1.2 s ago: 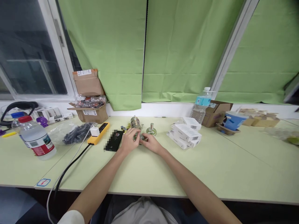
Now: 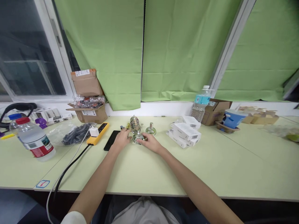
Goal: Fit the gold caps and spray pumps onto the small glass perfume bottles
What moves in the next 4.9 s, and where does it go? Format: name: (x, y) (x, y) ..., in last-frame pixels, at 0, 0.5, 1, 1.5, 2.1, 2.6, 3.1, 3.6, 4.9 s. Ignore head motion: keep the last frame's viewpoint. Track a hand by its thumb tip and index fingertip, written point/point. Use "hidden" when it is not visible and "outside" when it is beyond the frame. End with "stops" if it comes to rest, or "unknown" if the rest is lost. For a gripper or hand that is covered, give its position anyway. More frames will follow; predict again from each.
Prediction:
small round glass perfume bottle: (138, 138) (138, 138) (138, 138) (139, 139) (139, 139) (140, 139) (140, 138) (147, 135) (153, 130)
small metallic perfume cap: hidden (129, 134) (133, 126) (139, 131) (139, 132) (139, 132) (140, 133) (147, 129) (153, 123)
left hand: (130, 137)/(133, 132) (131, 137)/(133, 134) (134, 127)/(133, 125) (140, 131)/(140, 129) (140, 132)/(141, 130) (140, 133)/(140, 132) (140, 133)/(141, 132) (136, 131)/(137, 128) (134, 133)/(133, 128)
right hand: (138, 141)/(140, 140) (138, 141)/(140, 140) (138, 141)/(141, 141) (137, 140)/(141, 141) (138, 140)/(140, 140) (138, 140)/(139, 140) (138, 141)/(140, 140) (147, 138)/(151, 137) (151, 134)/(154, 128)

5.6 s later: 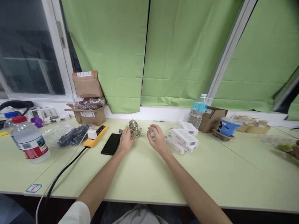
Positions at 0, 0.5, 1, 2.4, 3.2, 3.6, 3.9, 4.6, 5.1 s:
small round glass perfume bottle: (135, 133) (141, 138) stops
left hand: (134, 136)/(133, 132) (139, 141)/(137, 136) (123, 133)/(128, 130) unknown
right hand: (149, 133)/(148, 128) (141, 141)/(142, 131) (140, 142)/(142, 139) stops

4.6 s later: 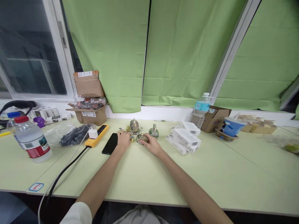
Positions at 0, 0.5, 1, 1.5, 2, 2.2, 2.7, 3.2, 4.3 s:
gold spray pump: hidden hidden hidden (129, 137) (134, 132) (136, 130) (140, 130) (140, 133) (140, 135)
left hand: (128, 138)/(130, 136) (132, 138)/(137, 136) (131, 138)/(133, 138) (130, 140)/(130, 141) unknown
right hand: (141, 142)/(142, 139) (141, 142)/(142, 139) (141, 141)/(142, 139) (141, 142)/(143, 139) (141, 144)/(143, 142) (139, 146)/(142, 145) (138, 145)/(141, 144) stops

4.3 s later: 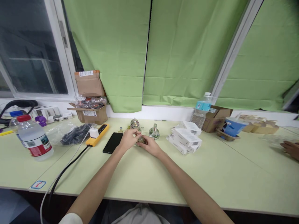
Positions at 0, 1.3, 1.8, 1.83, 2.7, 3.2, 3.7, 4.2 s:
gold perfume cap: hidden hidden hidden hidden (133, 137) (136, 127) (141, 129) (142, 134)
left hand: (141, 135)/(141, 136) (141, 137)/(140, 137) (136, 131)/(138, 132) (136, 131)/(138, 133) (135, 141)/(134, 139) (137, 130)/(136, 129) (142, 130)/(138, 130) (144, 133)/(142, 134)

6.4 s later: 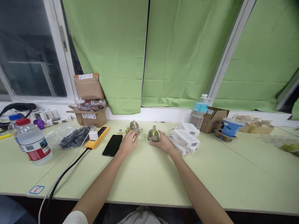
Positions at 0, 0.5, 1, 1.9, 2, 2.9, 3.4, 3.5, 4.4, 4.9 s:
small round glass perfume bottle: (135, 130) (135, 130) (135, 130) (135, 130) (135, 130) (135, 130) (135, 130) (135, 130) (137, 132) (138, 138)
gold spray pump: hidden hidden hidden (126, 136) (128, 133) (142, 143) (143, 143) (144, 143) (143, 141) (145, 135)
left hand: (138, 137)/(139, 137) (134, 136)/(136, 135) (125, 138)/(126, 136) (122, 140)/(128, 138) (128, 139)/(131, 137) (135, 137)/(136, 133) (134, 136)/(134, 128) (134, 135)/(134, 128) (138, 136)/(136, 130) (140, 141)/(140, 135)

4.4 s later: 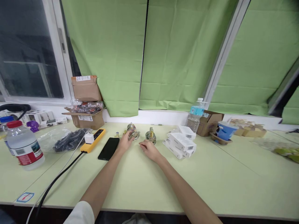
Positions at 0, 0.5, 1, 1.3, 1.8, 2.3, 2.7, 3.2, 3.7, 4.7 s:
small round glass perfume bottle: (134, 135) (135, 141) (140, 145) stops
gold spray pump: (140, 144) (142, 138) (142, 135) (142, 137) (142, 137) (141, 137) stops
left hand: (135, 139)/(134, 133) (137, 144)/(137, 138) (145, 148)/(141, 148) (145, 148)/(142, 147) (145, 148)/(143, 147) (145, 148)/(143, 145) (145, 148)/(144, 145) (145, 151)/(143, 146) (129, 140)/(132, 136) (130, 139)/(129, 136)
right hand: (142, 146)/(139, 146) (143, 140)/(140, 140) (144, 138)/(140, 135) (143, 140)/(140, 138) (142, 140)/(141, 138) (141, 139)/(143, 139) (140, 139)/(143, 140) (141, 142)/(143, 140) (141, 152)/(143, 147) (140, 152)/(143, 148)

